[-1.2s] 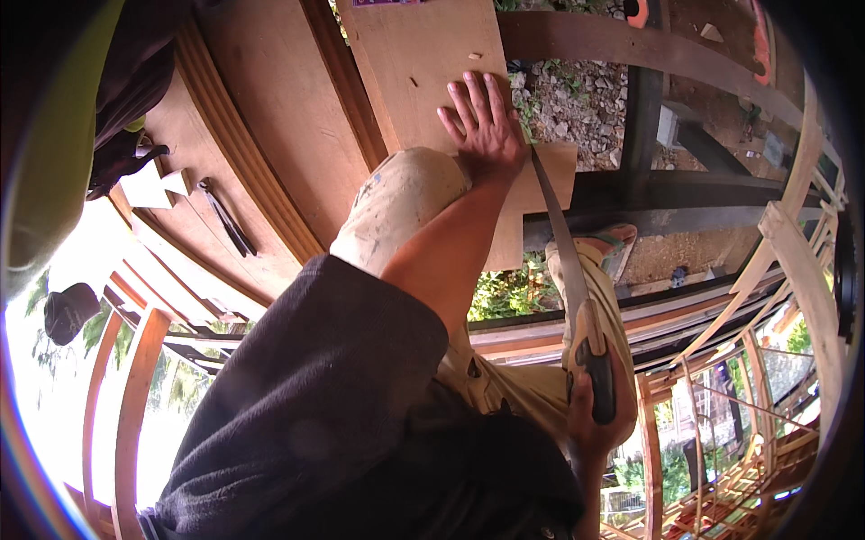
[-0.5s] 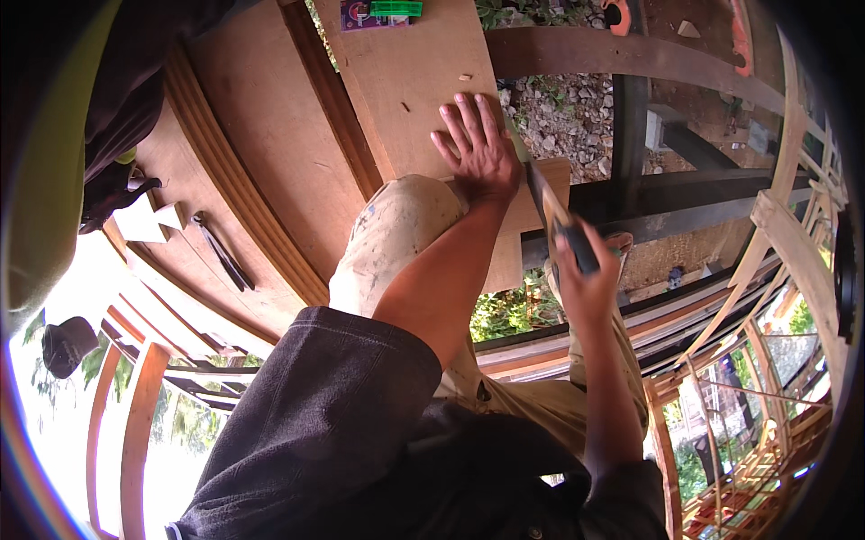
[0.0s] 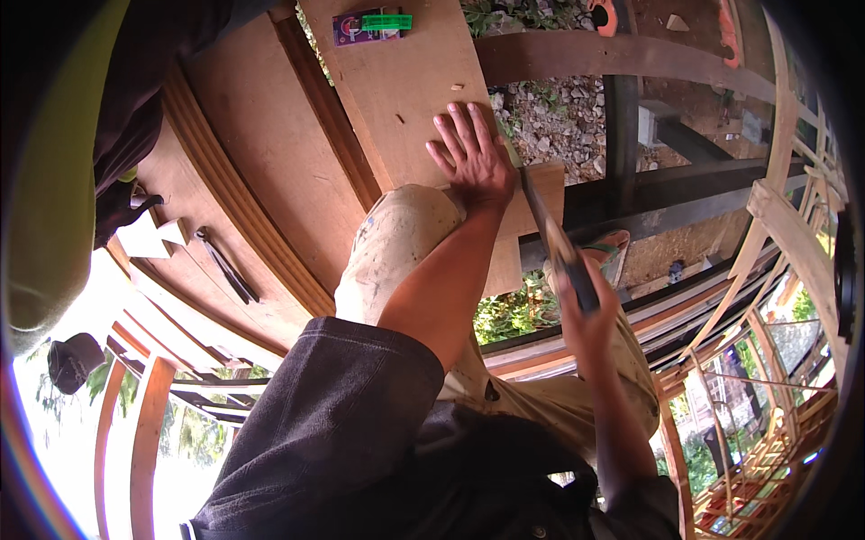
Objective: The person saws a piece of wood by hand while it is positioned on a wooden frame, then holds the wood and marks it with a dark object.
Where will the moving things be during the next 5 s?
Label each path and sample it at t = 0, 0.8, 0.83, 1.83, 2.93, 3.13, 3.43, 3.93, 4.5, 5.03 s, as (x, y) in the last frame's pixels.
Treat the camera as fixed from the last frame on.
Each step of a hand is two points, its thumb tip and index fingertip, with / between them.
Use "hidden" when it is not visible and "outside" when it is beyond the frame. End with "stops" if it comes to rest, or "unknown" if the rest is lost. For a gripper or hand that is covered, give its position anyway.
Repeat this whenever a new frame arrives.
hand saw with black and yellow handle: (549, 229) (549, 251) (556, 271) (549, 225) (572, 240) (653, 309) (704, 308) (664, 287) (676, 294) (560, 308)
small rectangular plywood piece: (516, 211) (509, 214) (509, 214) (512, 219) (508, 213) (498, 211) (502, 209) (502, 207) (501, 231) (499, 219)
right hand: (568, 285)/(579, 264) (571, 303)/(581, 280) (584, 342)/(595, 312) (563, 269)/(571, 257) (565, 283)/(589, 251) (652, 420)/(671, 372) (627, 353)/(637, 330) (626, 360)/(630, 351) (664, 426)/(671, 405) (566, 419)/(585, 378)

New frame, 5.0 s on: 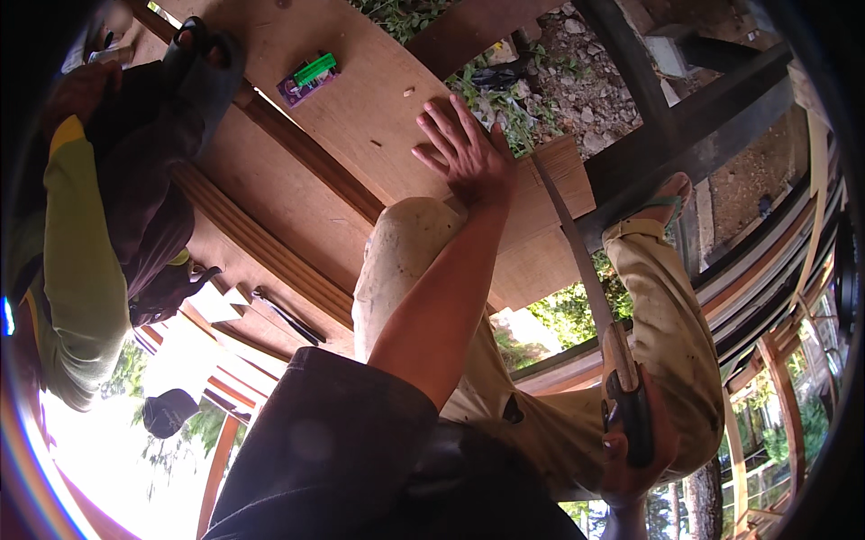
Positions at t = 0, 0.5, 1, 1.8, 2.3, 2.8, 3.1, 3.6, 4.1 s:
hand saw with black and yellow handle: (595, 290) (594, 297) (549, 186) (723, 363) (824, 331) (830, 349) (827, 341) (829, 343) (831, 287)
small rectangular plywood piece: (522, 205) (525, 206) (530, 203) (522, 197) (513, 200) (504, 202) (496, 219) (471, 181) (464, 186)
right hand: (611, 437)/(649, 373) (604, 437)/(647, 371) (551, 227)/(576, 206) (725, 532)/(763, 446) unknown

